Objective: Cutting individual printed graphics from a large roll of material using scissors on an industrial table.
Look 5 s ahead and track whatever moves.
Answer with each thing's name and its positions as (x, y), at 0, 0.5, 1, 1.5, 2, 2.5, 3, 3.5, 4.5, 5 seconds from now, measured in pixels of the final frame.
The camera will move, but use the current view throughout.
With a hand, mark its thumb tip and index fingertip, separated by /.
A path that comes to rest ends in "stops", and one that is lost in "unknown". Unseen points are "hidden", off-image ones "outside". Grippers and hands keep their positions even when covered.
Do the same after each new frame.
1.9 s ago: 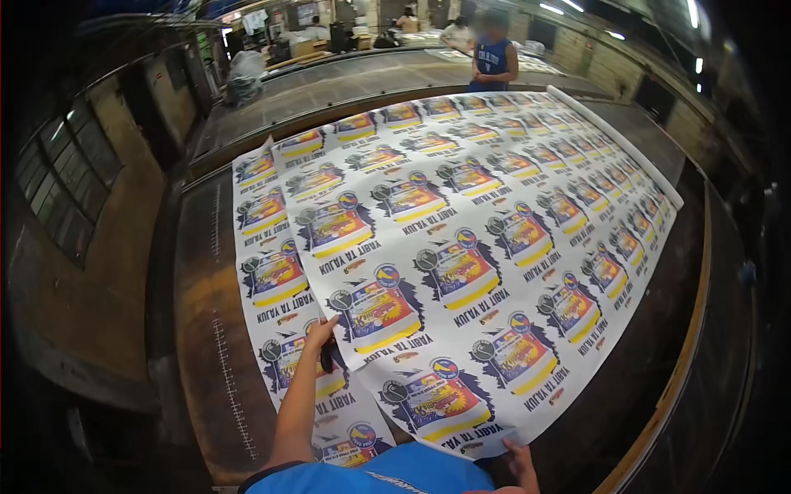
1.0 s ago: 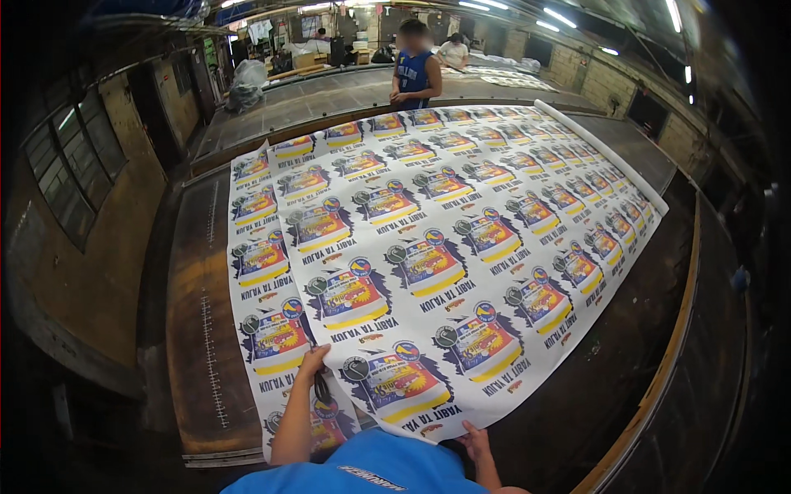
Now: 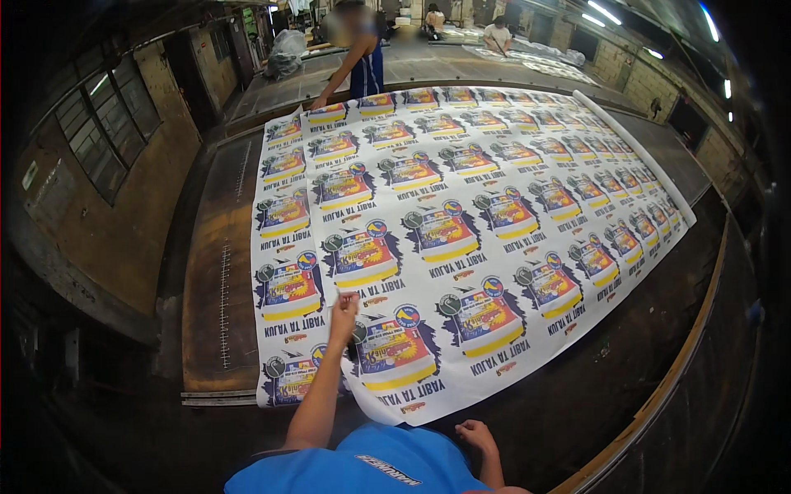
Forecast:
black-handled scissors: (350, 340) (520, 416) (533, 426) (580, 385) (609, 334) (610, 321) (646, 341) (669, 332) (705, 285) (702, 225)
large printed sheet on a roll: (470, 212) (486, 193) (486, 193) (486, 193) (486, 193) (486, 193) (486, 193) (486, 193) (486, 193) (727, 180)
left hand: (355, 298)/(357, 298) (538, 403)/(539, 414) (546, 398)/(550, 406) (509, 375)/(507, 389) (449, 392)/(443, 395) (463, 388)/(458, 391) (588, 346)/(581, 351) (651, 292)/(645, 294) (694, 219)/(689, 217) (680, 208)/(669, 209)
right hand: (456, 428)/(458, 428) (506, 430)/(502, 422) (525, 444)/(535, 427) (570, 400)/(573, 389) (606, 328)/(598, 333) (606, 319)/(607, 319) (641, 341)/(640, 343) (666, 331)/(666, 334) (705, 285)/(702, 285) (700, 228)/(702, 226)

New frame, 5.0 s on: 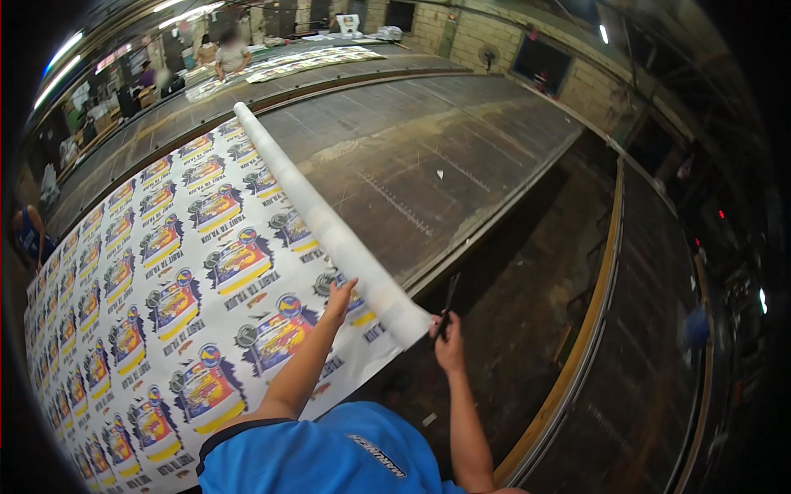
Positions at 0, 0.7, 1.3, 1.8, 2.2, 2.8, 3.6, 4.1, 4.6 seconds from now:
black-handled scissors: (446, 311) (420, 291) (478, 283) (492, 246) (502, 230) (424, 278) (312, 473) (219, 487) outside
large printed sheet on a roll: (185, 272) (209, 259) (236, 229) (302, 193) (274, 222) (138, 290) stops
left hand: (356, 279)/(339, 282) (377, 268)/(351, 273) (404, 259)/(369, 261) (471, 239)/(460, 229) (521, 192)/(519, 177) (620, 399)/(634, 357) unknown
right hand: (431, 329)/(447, 313) (419, 302)/(417, 295) (479, 295)/(477, 291) (491, 255)/(491, 250) (500, 240)/(504, 228) (430, 292)/(419, 277) (330, 472)/(313, 472) (232, 490)/(217, 483) outside

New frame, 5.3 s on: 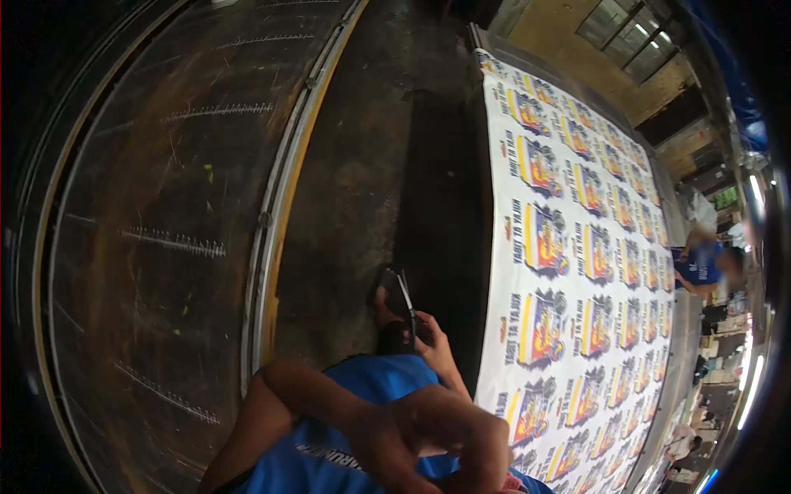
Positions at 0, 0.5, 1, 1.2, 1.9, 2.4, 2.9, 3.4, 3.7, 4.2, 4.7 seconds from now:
black-handled scissors: (410, 312) (445, 148) (432, 126) (453, 125) (475, 112) (478, 109) (498, 115) (553, 147) (579, 165) (601, 178) (592, 167)
large printed sheet on a roll: (591, 284) (591, 284) (591, 284) (591, 284) (606, 194) (601, 165) (563, 341) stops
printed strip of graphics: hidden hidden hidden hidden hidden hidden (566, 130) (579, 129) (582, 131) (587, 130) (580, 138)
left hand: outside (487, 8)/(507, 2) outside (494, 0)/(496, 2) (490, 116)/(484, 121) (495, 108)/(488, 109) (490, 106)/(483, 107) (482, 95)/(476, 96) (480, 95)/(477, 96) (475, 98)/(472, 99) (464, 109)/(456, 111)
right hand: (413, 337)/(415, 315) (452, 171)/(451, 148) (428, 126)/(432, 129) (444, 122)/(446, 127) (477, 107)/(467, 114) (479, 105)/(471, 108) (500, 107)/(503, 123) (553, 140)/(555, 151) (579, 158)/(583, 169) (604, 172)/(606, 183) (591, 165)/(599, 169)

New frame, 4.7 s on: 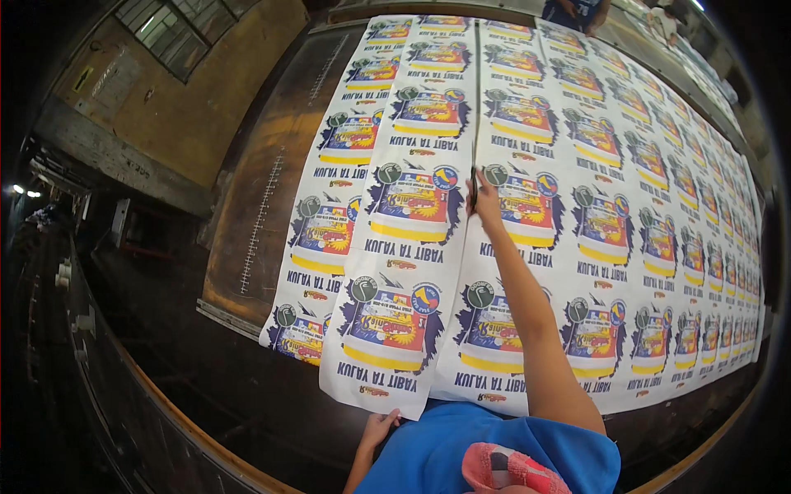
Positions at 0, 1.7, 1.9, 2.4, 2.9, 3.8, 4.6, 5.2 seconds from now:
black-handled scissors: (473, 183) (533, 420) (532, 424) (555, 349) (572, 240) (576, 160) (642, 375) (609, 431)
large printed sheet on a roll: (606, 210) (674, 297) (667, 293) (653, 226) (653, 226) (653, 226) (653, 226) (705, 297)
printed strip of graphics: (417, 191) (426, 216) stops
printed strip of graphics: hidden hidden hidden (545, 234) (547, 217) (533, 202) (540, 227) (540, 227)
left hand: (397, 411)/(400, 418) (508, 389)/(506, 388) (504, 394)/(500, 394) (505, 411)/(502, 411) (493, 423)/(489, 425) (484, 431)/(482, 431) (503, 413)/(502, 412) (594, 386)/(589, 385)
right hand: (471, 186)/(475, 167) (532, 430)/(523, 418) (530, 433)/(525, 418) (547, 355)/(554, 336) (568, 240)/(571, 224) (576, 162)/(572, 150) (634, 384)/(640, 372) (608, 437)/(600, 433)

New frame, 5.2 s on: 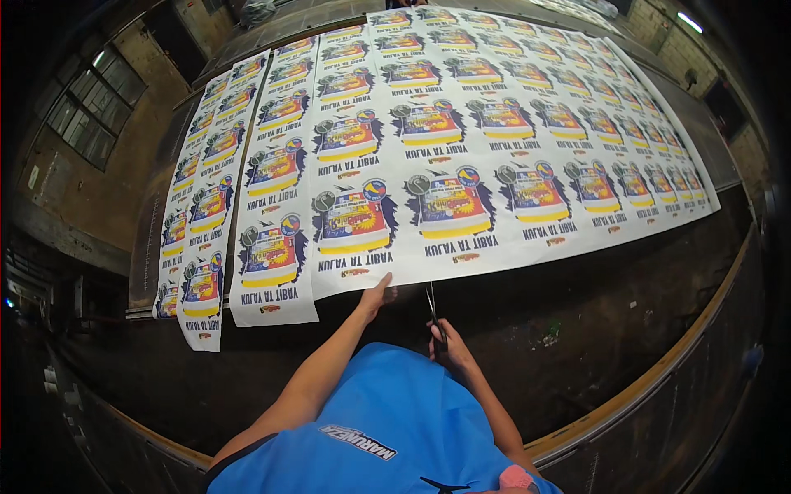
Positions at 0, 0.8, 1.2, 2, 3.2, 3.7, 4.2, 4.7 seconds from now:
black-handled scissors: (435, 320) (409, 230) (411, 224) (409, 231) (431, 218) (427, 212) (418, 205) (398, 138)
large printed sheet on a roll: (494, 130) (521, 136) stops
left hand: (390, 274)/(393, 279) (387, 282)/(388, 288) (347, 280)/(352, 280) (320, 278)/(318, 275) (328, 284)/(332, 285) (336, 295)/(345, 300) (341, 302)/(351, 304) (346, 308)/(356, 309)
right hand: (433, 326)/(429, 326) (404, 236)/(410, 225) (406, 232)/(412, 221) (404, 234)/(410, 228) (441, 213)/(433, 231) (430, 211)/(428, 223) (414, 208)/(418, 198) (390, 135)/(396, 136)

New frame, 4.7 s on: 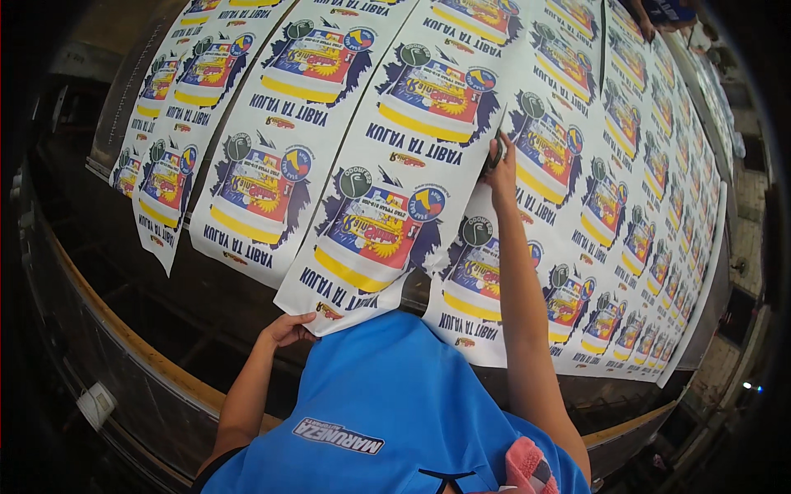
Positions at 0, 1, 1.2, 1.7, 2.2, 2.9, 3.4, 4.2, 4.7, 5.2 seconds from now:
black-handled scissors: (498, 146) (537, 61) (536, 113) (557, 316) (483, 375) (497, 371) (531, 308) (587, 166) (597, 115) (608, 203)
large printed sheet on a roll: (606, 198) (606, 198) (606, 198) (606, 198) (606, 198) (632, 314) (619, 214) stops
printed strip of graphics: hidden hidden hidden hidden hidden hidden (584, 224) (549, 145) (536, 143) (551, 160)
left hand: (312, 314)/(323, 308) (316, 324)/(323, 319) (323, 312)/(328, 306) (365, 292)/(356, 274) (386, 324)/(390, 292) (480, 338)/(507, 333) (484, 352)/(505, 342) (468, 328)/(461, 328) (458, 335)/(452, 336) (491, 340)/(488, 315)
right hand: (493, 139)/(498, 134) (530, 65)/(531, 56) (534, 115)/(536, 103) (554, 322)/(560, 308) (480, 381)/(481, 366) (492, 378)/(500, 358) (526, 307)/(534, 288) (586, 166)/(587, 156) (597, 109)/(598, 104) (609, 209)/(609, 194)

